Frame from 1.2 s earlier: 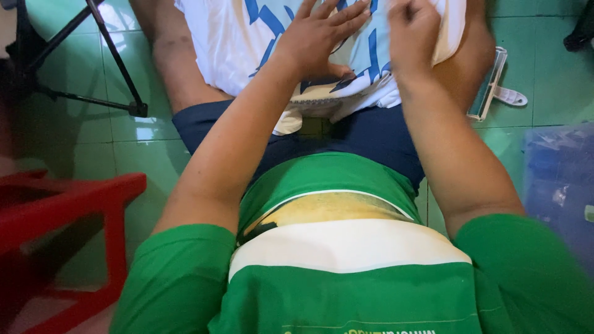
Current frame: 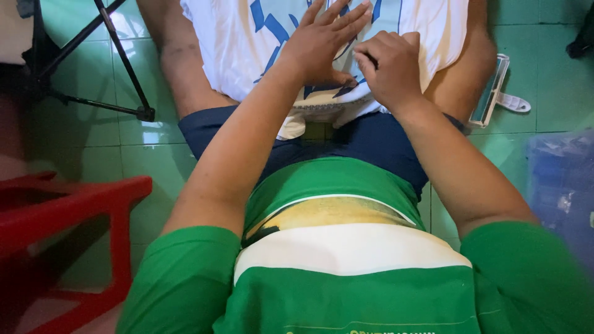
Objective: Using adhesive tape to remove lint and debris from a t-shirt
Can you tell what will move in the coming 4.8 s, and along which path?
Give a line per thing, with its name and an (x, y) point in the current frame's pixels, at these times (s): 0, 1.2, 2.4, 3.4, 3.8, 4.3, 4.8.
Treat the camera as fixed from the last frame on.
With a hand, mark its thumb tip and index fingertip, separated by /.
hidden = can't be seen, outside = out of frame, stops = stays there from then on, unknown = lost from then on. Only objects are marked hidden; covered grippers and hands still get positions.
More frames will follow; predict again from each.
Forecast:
piece of clear adhesive tape: (368, 58) (376, 56) (370, 13) (384, 9) (385, 9) hidden hidden
left hand: (350, 77)/(371, 17) (353, 85)/(369, 12) (359, 84)/(368, 28) (368, 109)/(376, 69) (368, 100)/(377, 54) unknown
right hand: (359, 50)/(358, 57) (364, 55)/(363, 58) (375, 5)/(374, 4) outside outside unknown

